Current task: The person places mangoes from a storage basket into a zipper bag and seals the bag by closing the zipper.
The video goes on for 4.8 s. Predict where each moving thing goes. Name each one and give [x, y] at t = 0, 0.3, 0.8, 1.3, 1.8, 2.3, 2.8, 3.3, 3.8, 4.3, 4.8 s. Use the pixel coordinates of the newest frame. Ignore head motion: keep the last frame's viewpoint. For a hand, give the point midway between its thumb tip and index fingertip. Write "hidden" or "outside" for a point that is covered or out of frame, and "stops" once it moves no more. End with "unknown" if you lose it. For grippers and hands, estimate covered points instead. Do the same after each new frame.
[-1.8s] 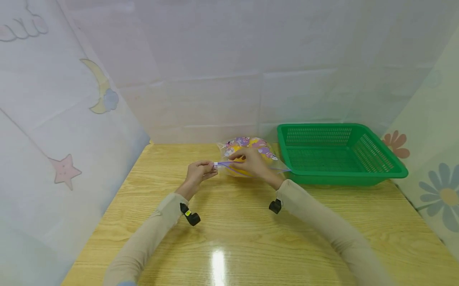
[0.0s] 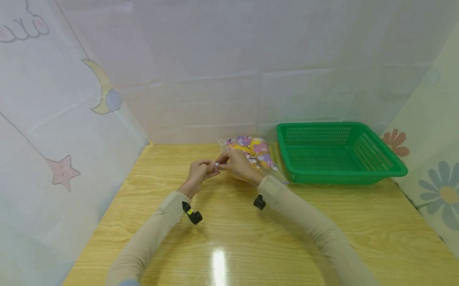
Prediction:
left hand: [220, 164] [221, 165] [221, 164] [220, 165] [220, 164] [220, 159] [221, 160] [221, 160] [226, 158] [225, 156] [223, 150]
right hand: [220, 166] [220, 167] [220, 166] [223, 167] [224, 165] [226, 163] [228, 160] [231, 162] [232, 161] [237, 160] [239, 154]

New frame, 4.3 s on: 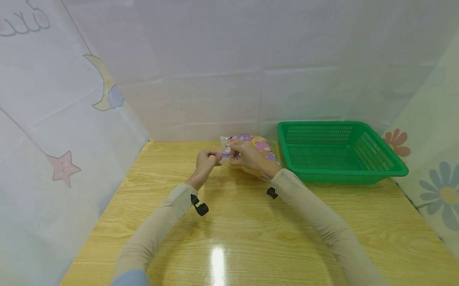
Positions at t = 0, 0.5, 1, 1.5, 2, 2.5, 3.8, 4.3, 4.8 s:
left hand: [226, 154] [224, 148] [225, 149] [225, 150] [224, 147] [223, 145] stops
right hand: [238, 158] [240, 152] [243, 153] [245, 154] [246, 151] [246, 151] [247, 151] stops

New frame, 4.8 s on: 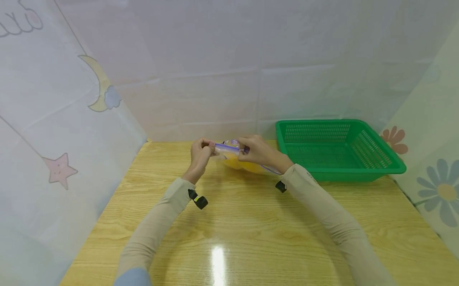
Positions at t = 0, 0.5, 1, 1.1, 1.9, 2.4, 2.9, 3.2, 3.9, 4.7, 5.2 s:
patterned zipper bag with mangoes: [243, 155] [243, 155] [240, 156] [240, 156] [241, 155] [240, 155] [239, 156] [239, 156] [238, 156] [233, 158] [232, 158]
left hand: [219, 144] [219, 144] [215, 144] [214, 143] [232, 151] [230, 150] [230, 151] [230, 152] [230, 151] [211, 145] [211, 150]
right hand: [248, 153] [249, 153] [245, 156] [246, 155] [247, 151] [246, 152] [247, 152] [240, 155] [243, 156] [259, 159] [259, 167]

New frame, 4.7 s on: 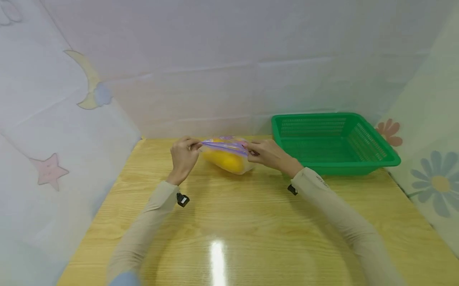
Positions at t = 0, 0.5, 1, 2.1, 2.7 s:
left hand: [206, 142] [205, 146] [208, 148] [214, 171] [216, 188]
right hand: [254, 155] [255, 163] [262, 159] [270, 173] [271, 184]

